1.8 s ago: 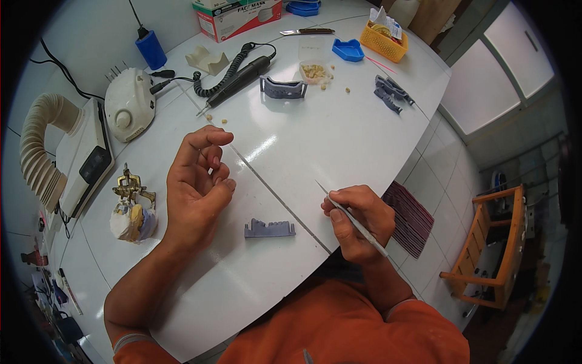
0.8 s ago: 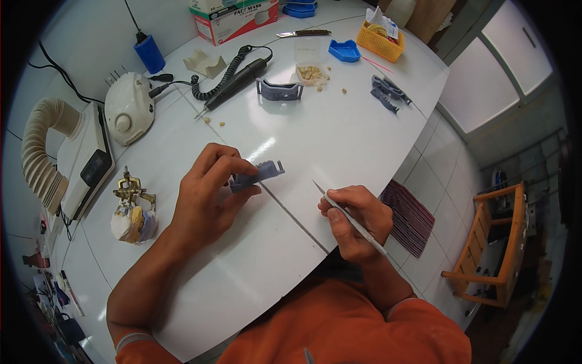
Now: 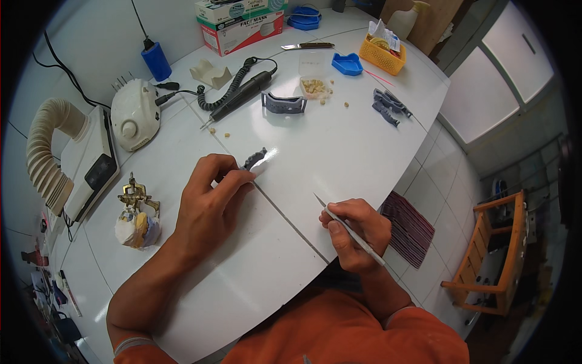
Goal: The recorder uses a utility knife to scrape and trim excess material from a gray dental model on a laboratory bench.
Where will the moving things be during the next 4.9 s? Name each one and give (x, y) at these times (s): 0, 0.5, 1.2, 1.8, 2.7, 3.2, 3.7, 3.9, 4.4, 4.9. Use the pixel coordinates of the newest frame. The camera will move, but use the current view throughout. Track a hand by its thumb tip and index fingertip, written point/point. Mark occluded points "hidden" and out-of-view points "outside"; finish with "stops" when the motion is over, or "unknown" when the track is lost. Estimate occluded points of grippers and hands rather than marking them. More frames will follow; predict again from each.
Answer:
gray dental model: (252, 162) (263, 178) (271, 208) (279, 224) stops
left hand: (245, 187)/(248, 180) (242, 175)/(260, 170) (264, 220)/(268, 200) (271, 235)/(284, 216) (267, 233)/(287, 218) (256, 231)/(284, 221) (253, 232)/(284, 222) stops
right hand: (329, 220)/(330, 206) (337, 221)/(333, 204) (335, 230)/(335, 213) (322, 234)/(321, 220) (326, 242)/(319, 235) (326, 241)/(317, 233) stops

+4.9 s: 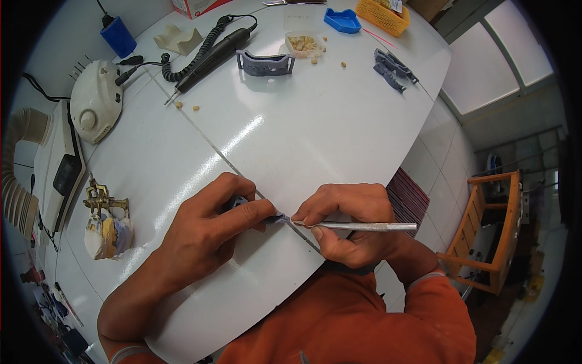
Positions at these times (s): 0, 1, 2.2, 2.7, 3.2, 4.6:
silver craft knife: (353, 226) (352, 226) (353, 227) (352, 229) (353, 227) (367, 208)
left hand: (236, 225)/(271, 209) (242, 225)/(272, 210) (243, 227)/(273, 210) (245, 227)/(272, 211) (247, 227)/(272, 210) (258, 228)/(267, 208)
right hand: (319, 229)/(309, 221) (316, 229)/(306, 221) (317, 229)/(308, 221) (317, 229)/(309, 222) (317, 229)/(308, 221) (334, 207)/(329, 195)

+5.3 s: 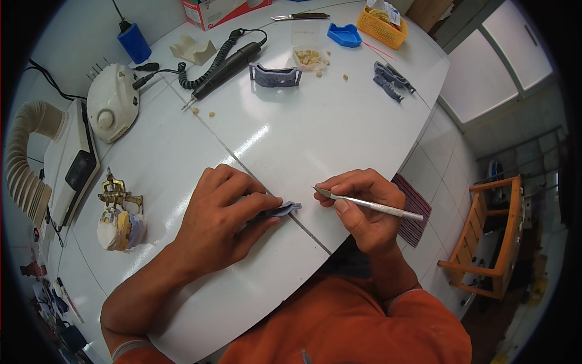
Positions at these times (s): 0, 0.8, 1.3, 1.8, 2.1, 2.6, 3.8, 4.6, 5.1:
silver craft knife: (368, 205) (370, 205) (369, 205) (368, 204) (368, 203) (361, 204) (357, 218) (349, 229) (350, 220)
left hand: (267, 223)/(276, 204) (270, 224)/(267, 196) (269, 226)/(268, 199) (273, 224)/(277, 200) (272, 222)/(275, 194) (262, 207)/(266, 181) (254, 208)/(283, 203) stops
right hand: (338, 204)/(334, 191) (341, 204)/(337, 192) (340, 203)/(337, 192) (340, 202)/(337, 191) (339, 201)/(336, 188) (334, 202)/(330, 190) (310, 240)/(306, 222) (296, 243)/(297, 220) (299, 238)/(302, 218)

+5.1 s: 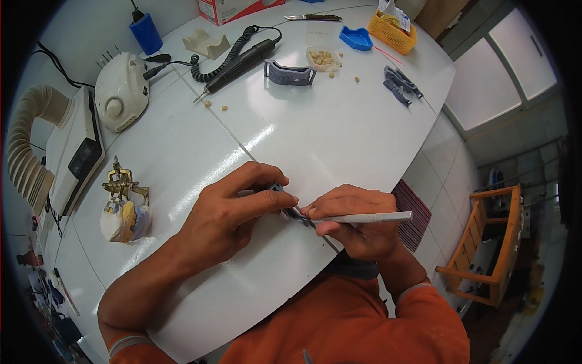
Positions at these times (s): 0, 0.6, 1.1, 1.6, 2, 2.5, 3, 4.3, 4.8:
silver craft knife: (359, 218) (358, 225) (360, 224) (359, 225) (360, 223) (364, 221) (360, 229) (360, 230) (396, 198)
gray dental model: (290, 208) (290, 209) (290, 209) (289, 211) (291, 212) (290, 211) (290, 211) (289, 211) (283, 193)
left hand: (265, 208)/(294, 203) (264, 209)/(294, 204) (263, 209)/(292, 205) (260, 212)/(292, 206) (260, 214)/(293, 209) (258, 210)/(292, 207) (258, 211)/(292, 207) (258, 211)/(290, 205) (268, 211)/(274, 182)
right hand: (308, 235)/(312, 216) (306, 236)/(310, 217) (309, 234)/(312, 218) (307, 232)/(311, 221) (309, 234)/(314, 221) (316, 233)/(317, 220) (309, 239)/(313, 223) (313, 237)/(313, 221) (385, 202)/(364, 193)

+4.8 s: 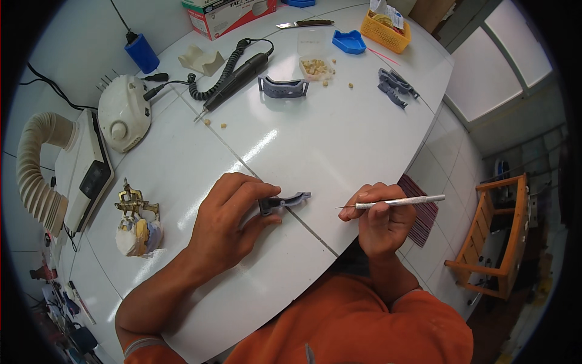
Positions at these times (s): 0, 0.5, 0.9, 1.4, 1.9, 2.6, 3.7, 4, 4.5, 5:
silver craft knife: (391, 203) (382, 205) (377, 204) (375, 202) (375, 202) hidden (376, 203) stops
right hand: (380, 207)/(361, 199) (356, 203)/(348, 197) (347, 202)/(341, 197) (343, 200)/(337, 197) (341, 201)/(336, 198) unknown

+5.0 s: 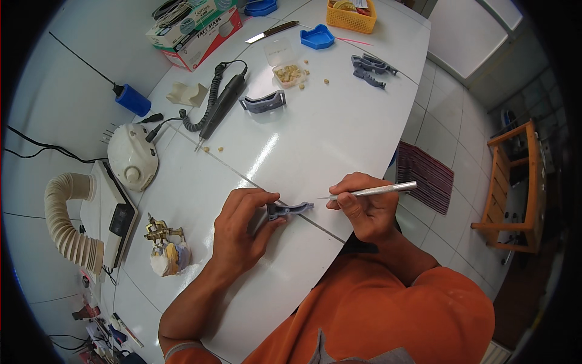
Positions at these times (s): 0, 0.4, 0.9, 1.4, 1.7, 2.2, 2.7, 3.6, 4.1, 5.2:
silver craft knife: (368, 192) (342, 192) (337, 193) (399, 113) (416, 83) (391, 102) (372, 188) (368, 199) (362, 199) (354, 203)
gray dental model: (290, 210) (294, 209) (302, 209) (328, 165) stops
gray dental model: (369, 79) (369, 79) (369, 79) (369, 79) (369, 79) (359, 96) (312, 227) (297, 217) (290, 216) (259, 216)
left hand: (278, 220)/(273, 199) (286, 223)/(278, 203) (287, 227)/(286, 208) (280, 219)/(280, 197) (281, 218)/(284, 198) (281, 218)/(285, 199) (305, 242)/(300, 208) (292, 231)/(287, 207) (286, 231)/(285, 210) (271, 209)/(277, 183)
right hand: (337, 195)/(332, 189) (317, 194)/(316, 183) (312, 208)/(313, 195) (370, 109)/(381, 103) (412, 74)/(409, 63) (368, 103)/(365, 96) (329, 207)/(322, 207) (341, 201)/(332, 191) (332, 204)/(327, 191) (331, 200)/(327, 189)

